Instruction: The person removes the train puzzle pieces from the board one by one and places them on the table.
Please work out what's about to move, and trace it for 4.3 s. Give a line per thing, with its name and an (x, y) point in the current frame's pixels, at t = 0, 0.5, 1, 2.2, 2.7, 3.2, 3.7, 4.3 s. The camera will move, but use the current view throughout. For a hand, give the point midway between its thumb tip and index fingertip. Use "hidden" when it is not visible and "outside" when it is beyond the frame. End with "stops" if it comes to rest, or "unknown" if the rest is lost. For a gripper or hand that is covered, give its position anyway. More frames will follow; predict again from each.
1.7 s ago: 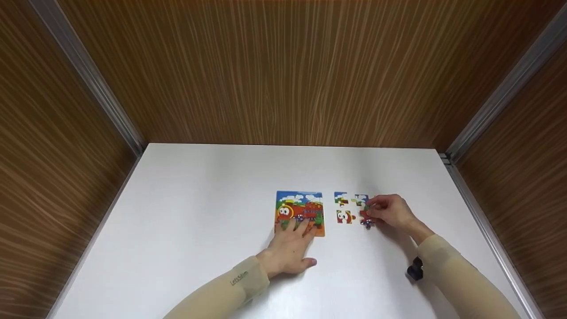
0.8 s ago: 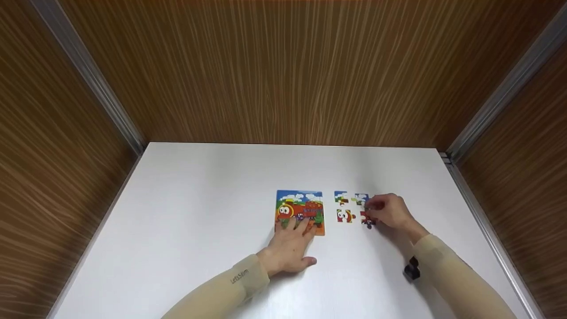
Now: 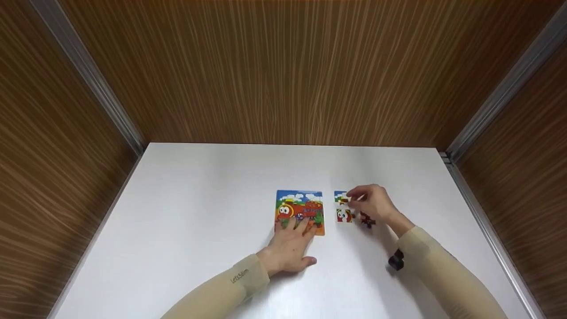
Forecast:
red train carriage puzzle piece with green edge: (315, 212) (315, 212) (315, 212) (315, 213) (315, 209) (329, 206) (352, 205) (381, 211)
right hand: (352, 198) (332, 201) (320, 206) (316, 205) (320, 201) (336, 197) (360, 198) (387, 204)

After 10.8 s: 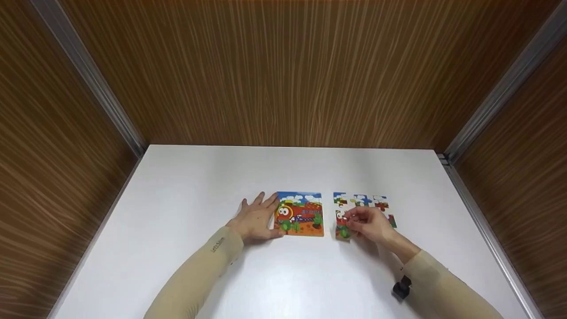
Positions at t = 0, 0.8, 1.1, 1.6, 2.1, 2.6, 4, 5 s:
right hand: (350, 219) (352, 226) (352, 227) (353, 228) (350, 222) (337, 214) (306, 222) (307, 219)

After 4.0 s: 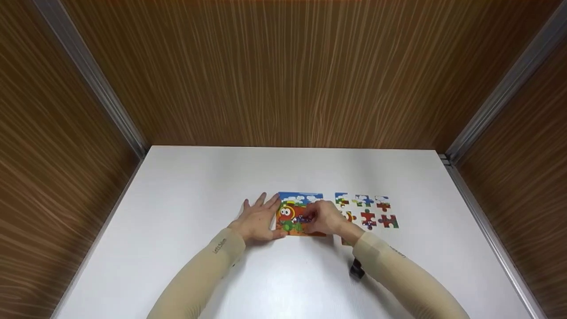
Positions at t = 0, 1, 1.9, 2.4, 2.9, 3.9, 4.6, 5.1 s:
orange and green edge puzzle piece: (300, 229) (300, 227) (316, 226) (333, 225) (351, 227) (370, 240) stops
right hand: (307, 223) (309, 219) (327, 218) (343, 218) (359, 219) (379, 232) stops

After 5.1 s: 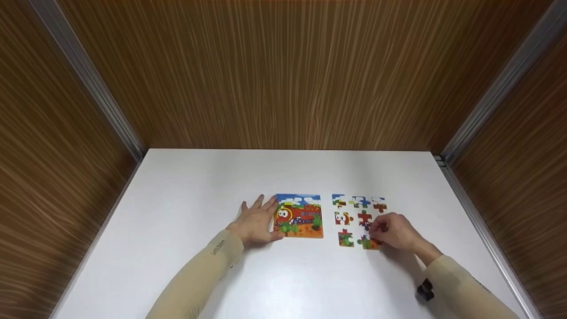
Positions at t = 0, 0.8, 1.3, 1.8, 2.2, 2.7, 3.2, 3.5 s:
right hand: (375, 232) (351, 223) (329, 220) (317, 223) (316, 224) (315, 223) (317, 223) (319, 218)

